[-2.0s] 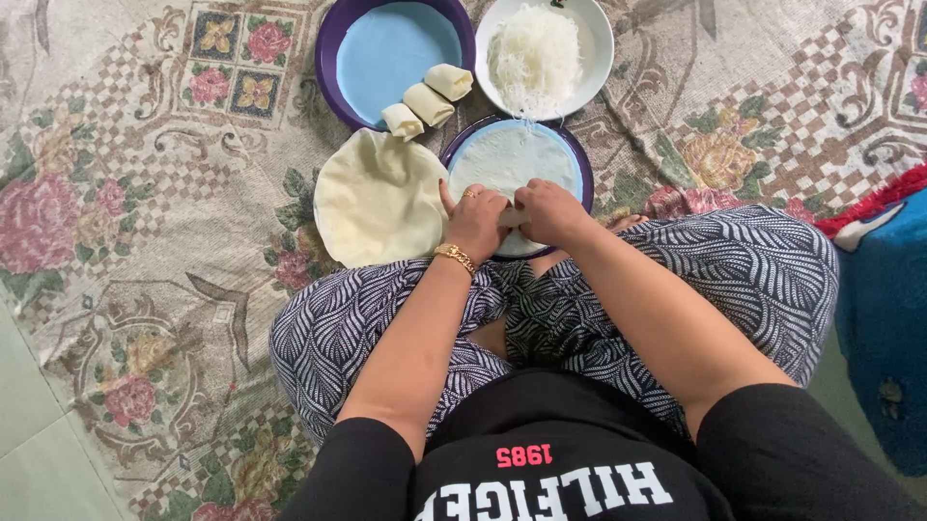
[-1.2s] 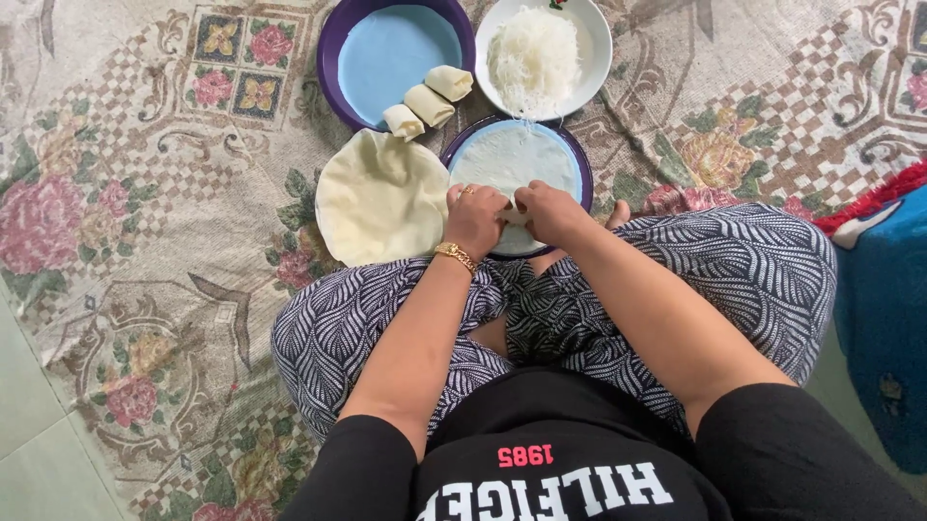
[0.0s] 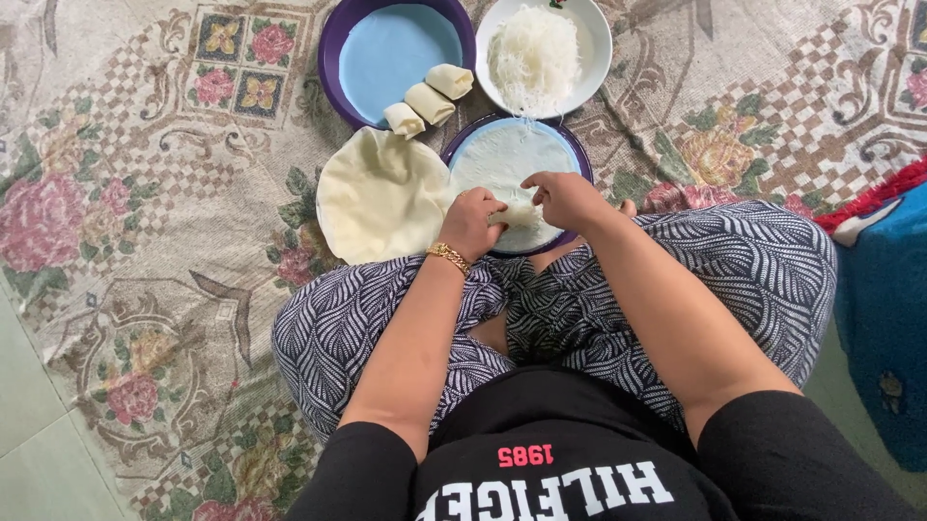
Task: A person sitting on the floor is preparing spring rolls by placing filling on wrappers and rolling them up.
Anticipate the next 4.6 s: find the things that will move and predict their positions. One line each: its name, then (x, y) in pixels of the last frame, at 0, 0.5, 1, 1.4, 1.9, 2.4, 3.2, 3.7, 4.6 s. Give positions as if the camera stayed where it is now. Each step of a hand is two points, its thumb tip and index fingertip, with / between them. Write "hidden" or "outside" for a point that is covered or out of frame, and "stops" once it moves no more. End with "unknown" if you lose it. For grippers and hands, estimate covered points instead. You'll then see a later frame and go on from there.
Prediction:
left hand: (504, 219)/(504, 213) (481, 214)/(502, 193) (498, 215)/(503, 204) (513, 236)/(510, 192) (506, 218)/(508, 209) (500, 237)/(510, 188) (508, 218)/(508, 209) (491, 208)/(509, 190) (513, 218)/(515, 192)
right hand: (545, 198)/(528, 190) (546, 212)/(518, 198) (527, 206)/(516, 201) (524, 230)/(518, 193) (530, 222)/(522, 199) (547, 209)/(523, 190) (535, 201)/(522, 189) (540, 216)/(536, 214) (527, 205)/(519, 202)

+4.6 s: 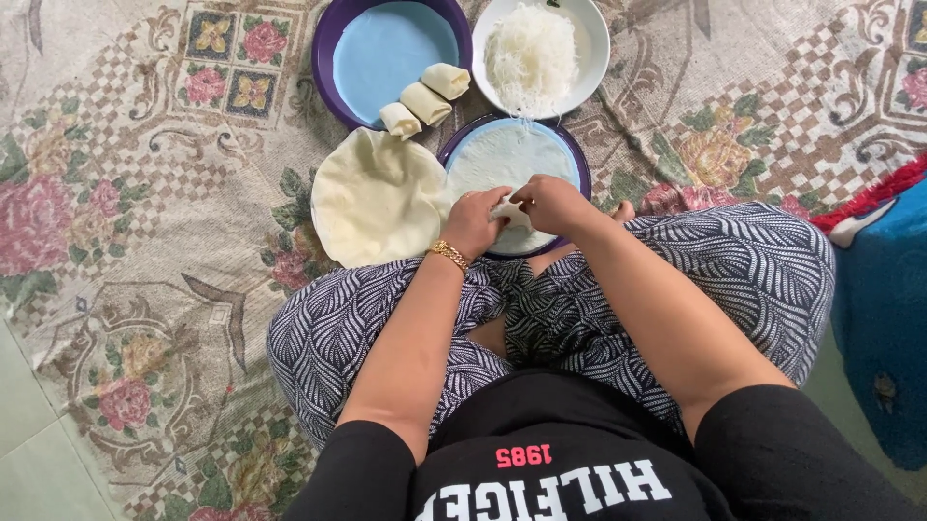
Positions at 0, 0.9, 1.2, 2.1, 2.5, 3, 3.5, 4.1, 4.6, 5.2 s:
left hand: (508, 219)/(510, 193) (499, 214)/(507, 199) (498, 216)/(500, 207) (473, 212)/(478, 200) (480, 213)/(488, 202) (493, 222)/(493, 215) (494, 199)/(493, 194) (525, 125)/(532, 111) (528, 118)/(535, 117) (515, 127)/(514, 125)
right hand: (522, 205)/(514, 202) (520, 230)/(520, 194) (521, 210)/(518, 206) (532, 210)/(515, 211) (526, 216)/(508, 216) (525, 218)/(511, 220) (542, 158)/(541, 145) (542, 134)/(543, 119) (551, 125)/(540, 124) (523, 148)/(520, 109)

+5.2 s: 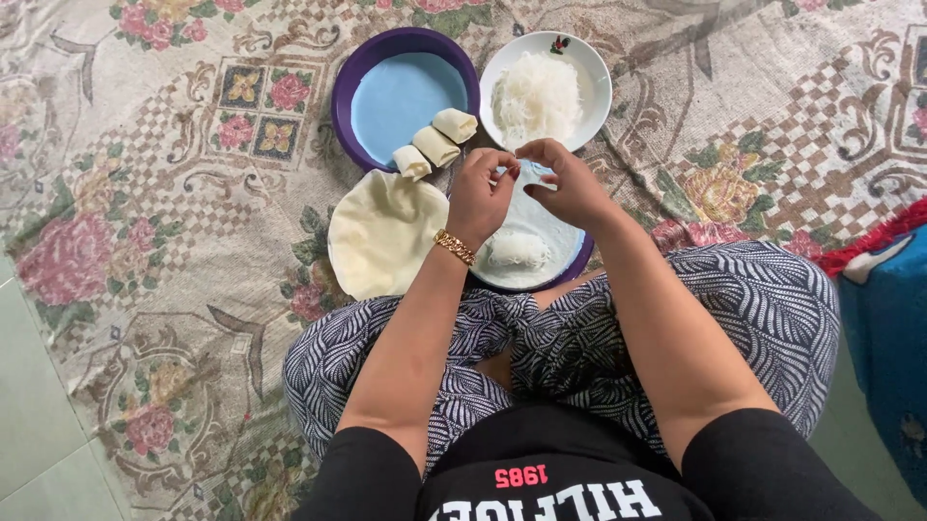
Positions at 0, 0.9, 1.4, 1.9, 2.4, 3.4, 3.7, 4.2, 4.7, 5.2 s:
left hand: (519, 169)/(518, 167) (508, 260)/(510, 263) (499, 254)/(499, 253) (491, 253)/(495, 256) (484, 257)/(494, 243) (502, 268)/(505, 254) (501, 264)/(503, 259) (501, 264)/(506, 262) (494, 268)/(499, 245) (499, 275)/(504, 237)
right hand: (526, 189)/(524, 153) (533, 251)/(530, 243) (533, 258)/(530, 255) (549, 251)/(542, 251) (531, 249)/(523, 248) (525, 259)/(519, 255) (528, 260)/(524, 260) (534, 261)/(526, 258) (533, 274)/(523, 241) (541, 265)/(535, 242)

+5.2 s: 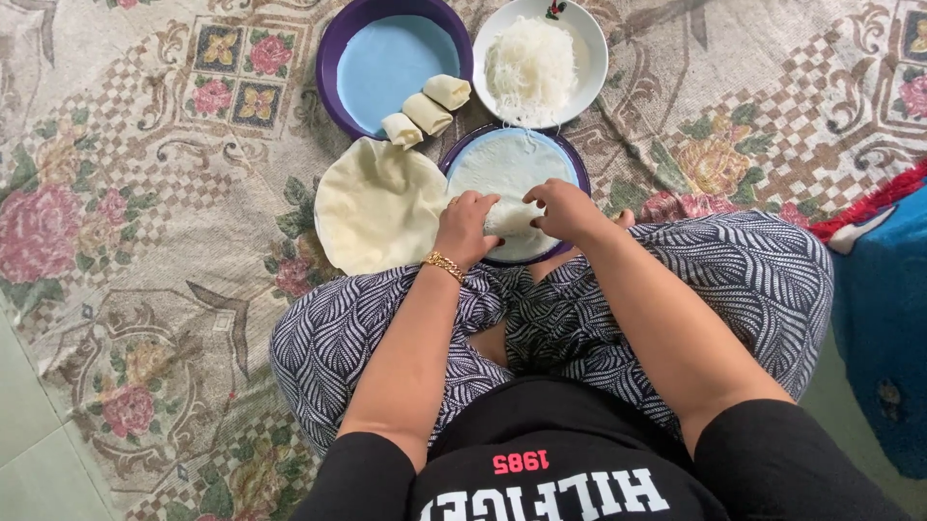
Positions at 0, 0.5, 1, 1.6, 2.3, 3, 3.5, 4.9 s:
left hand: (493, 237)/(497, 198) (513, 240)/(509, 200) (514, 235)/(510, 209) (523, 168)/(524, 159) (527, 138)/(530, 141) (514, 169)/(508, 160) (494, 229)/(493, 211) (496, 219)/(498, 202)
right hand: (535, 226)/(529, 203) (537, 217)/(522, 207) (529, 214)/(522, 205) (549, 166)/(550, 150) (557, 147)/(553, 148) (528, 155)/(524, 170) (513, 193)/(515, 191) (511, 223)/(509, 216)

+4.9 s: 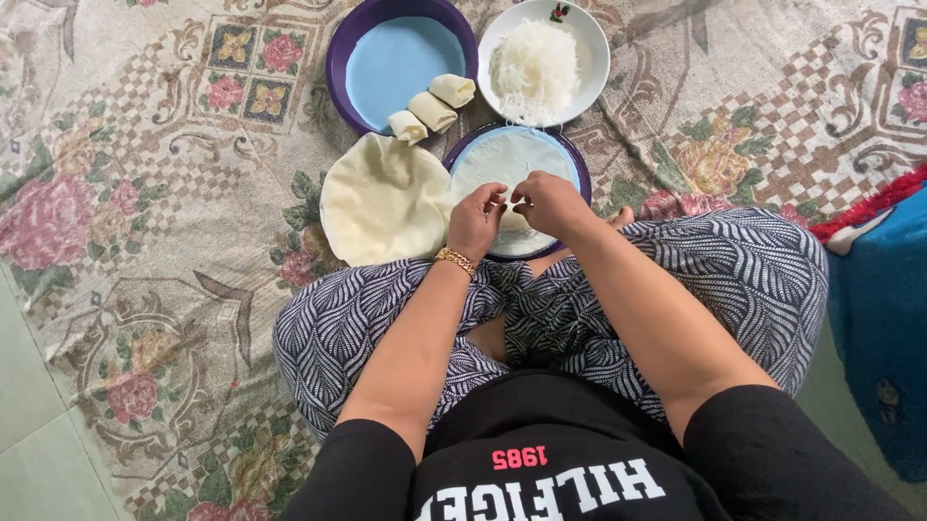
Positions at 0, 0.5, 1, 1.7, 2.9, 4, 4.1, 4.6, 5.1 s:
left hand: (505, 204)/(507, 188) (503, 201)/(504, 189) (507, 217)/(506, 210) (509, 223)/(509, 214) (496, 214)/(497, 206) (496, 211)/(502, 211) (491, 210)/(500, 207) (479, 211)/(484, 207) (483, 231)/(489, 206)
right hand: (519, 209)/(518, 203) (520, 210)/(522, 210) (528, 202)/(520, 203) (528, 215)/(524, 209) (534, 170)/(537, 170) (526, 207)/(519, 210) (525, 206)/(517, 207) (525, 196)/(519, 189) (543, 230)/(540, 221)

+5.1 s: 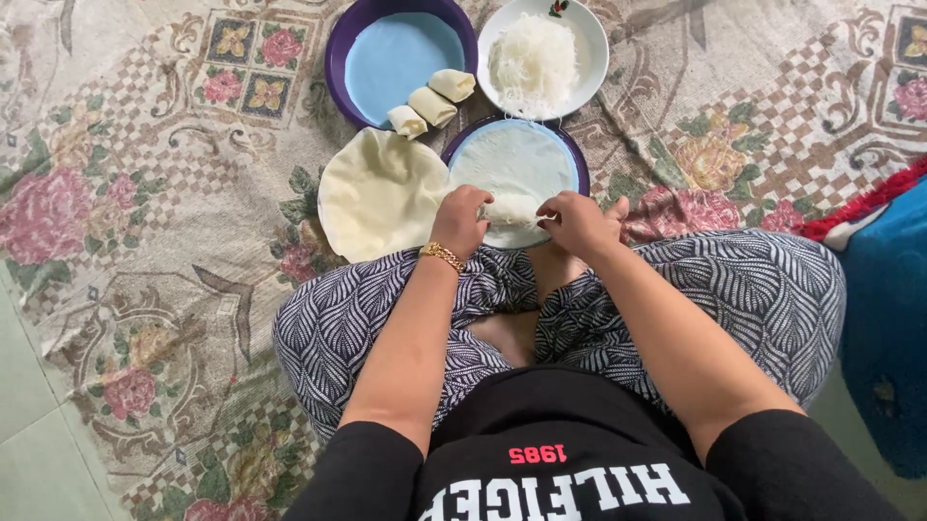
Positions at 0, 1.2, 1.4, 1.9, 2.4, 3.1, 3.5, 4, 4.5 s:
left hand: (484, 226)/(490, 201) (486, 211)/(486, 200) (493, 215)/(496, 202) (492, 218)/(498, 203) (483, 235)/(486, 211) (503, 224)/(505, 207) (502, 217)/(502, 198) (513, 221)/(509, 202) (508, 142)/(505, 138)
right hand: (545, 225)/(542, 216) (558, 207)/(552, 199) (543, 216)/(530, 211) (549, 210)/(541, 202) (555, 213)/(543, 202) (534, 221)/(527, 209) (533, 222)/(529, 210) (535, 220)/(533, 210) (542, 185)/(539, 180)

